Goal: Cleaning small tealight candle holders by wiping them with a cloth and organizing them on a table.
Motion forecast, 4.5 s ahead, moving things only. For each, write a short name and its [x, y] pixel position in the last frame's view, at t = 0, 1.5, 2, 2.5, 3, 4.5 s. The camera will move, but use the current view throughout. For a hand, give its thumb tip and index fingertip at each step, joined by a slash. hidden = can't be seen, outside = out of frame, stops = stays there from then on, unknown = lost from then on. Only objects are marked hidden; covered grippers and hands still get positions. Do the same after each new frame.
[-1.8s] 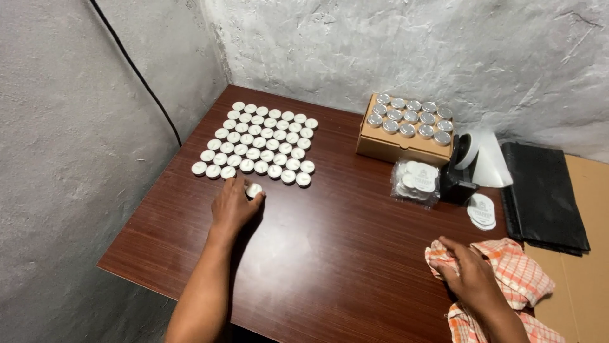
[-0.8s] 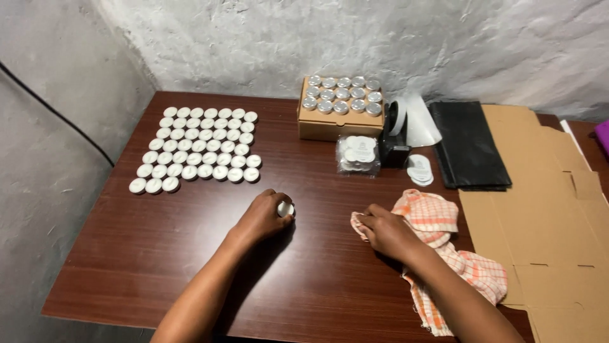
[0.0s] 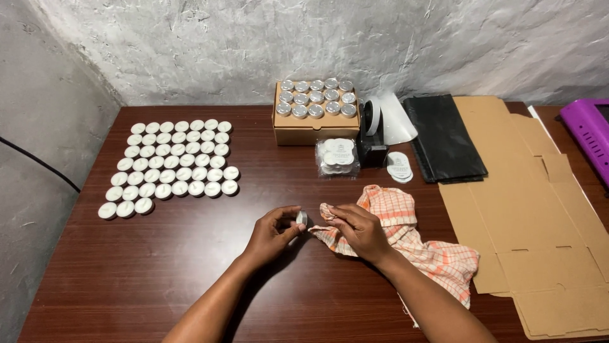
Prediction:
white tealight candle: [302, 219] [312, 233] [310, 226] [311, 228] [311, 235] [311, 225]
orange and white checked cloth: [404, 238] [393, 233] stops
left hand: [302, 226]/[298, 209] [311, 244]/[310, 212] [310, 238]/[311, 216] [312, 237]/[309, 220] [314, 240]/[315, 221] [308, 234]/[312, 219]
right hand: [331, 221]/[328, 210] [323, 232]/[317, 221] [324, 235]/[319, 223] [321, 240]/[318, 233] [320, 240]/[312, 230] [319, 241]/[323, 227]

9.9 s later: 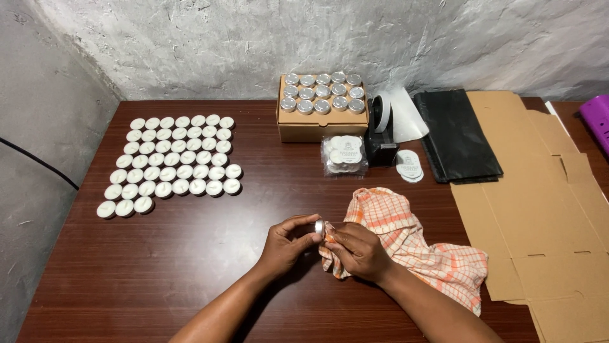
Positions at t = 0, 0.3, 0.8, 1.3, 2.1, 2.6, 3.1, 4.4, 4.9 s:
white tealight candle: [320, 227] [321, 227] [318, 198] [324, 187] stops
white tealight candle: [144, 205] [144, 205] [144, 205] [144, 205] [144, 205] [144, 205] [139, 203] [190, 200] [265, 207]
orange and white checked cloth: [405, 240] [409, 239] [426, 240] [433, 241] [427, 242] [415, 230] [406, 217] [416, 229] [425, 240]
left hand: [322, 237]/[319, 216] [324, 236]/[319, 215] [323, 208]/[317, 186] [330, 197]/[325, 171] [294, 215]/[291, 198] [210, 201]/[205, 194] [152, 202]/[129, 195] [201, 204]/[184, 196] [272, 217]/[262, 200]
right hand: [326, 244]/[323, 231] [333, 239]/[334, 232] [358, 216]/[362, 208] [363, 217]/[358, 213] [351, 239]/[353, 237] [349, 236]/[346, 231] [352, 235]/[349, 229] [350, 235]/[346, 231] [347, 237]/[343, 230]

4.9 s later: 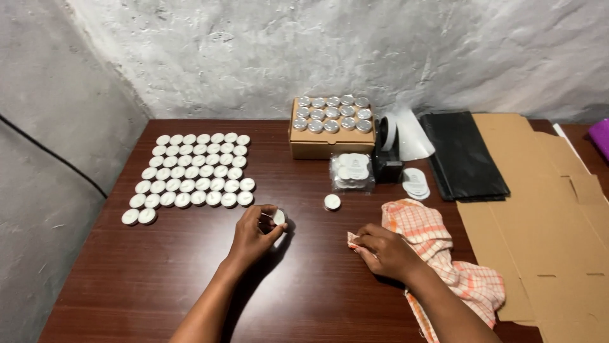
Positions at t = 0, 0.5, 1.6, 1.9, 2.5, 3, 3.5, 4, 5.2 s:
white tealight candle: [279, 217] [322, 226] [336, 240] [338, 244] [337, 239] [337, 232] [336, 231] [339, 240] [336, 233]
orange and white checked cloth: [433, 253] [437, 257] [422, 251] stops
left hand: [285, 227]/[276, 211] [324, 235]/[318, 217] [338, 249]/[335, 230] [339, 253]/[339, 233] [334, 245]/[341, 226] [337, 239]/[337, 222] [340, 240]/[336, 224] [340, 246]/[341, 223] [337, 239]/[336, 223]
right hand: [356, 249]/[353, 242] [355, 246]/[352, 241] [346, 248]/[337, 240] [347, 242]/[340, 233] [349, 242]/[342, 227] [344, 244]/[348, 234] [342, 245]/[341, 235] [347, 241]/[339, 232] [340, 247]/[342, 238]

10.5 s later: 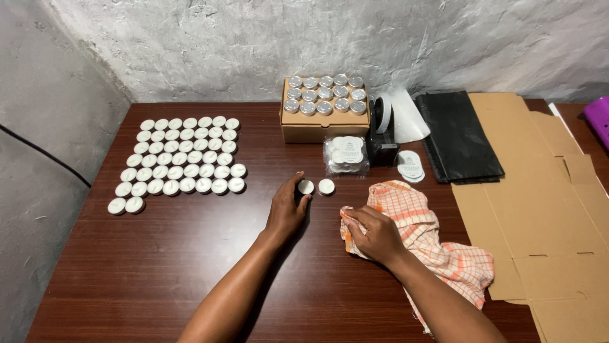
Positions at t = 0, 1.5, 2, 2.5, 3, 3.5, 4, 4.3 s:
white tealight candle: [134, 205] [117, 209] [125, 212] [165, 198] [220, 191] [277, 201] [312, 215] [325, 216]
orange and white checked cloth: [417, 236] [378, 207] [389, 213] [405, 223] [416, 234] stops
left hand: [309, 195]/[302, 172] [146, 207]/[124, 197] [147, 208]/[130, 202] [184, 200]/[168, 191] [229, 198]/[215, 187] [279, 209]/[270, 193] [311, 225]/[305, 205] [322, 226]/[318, 207]

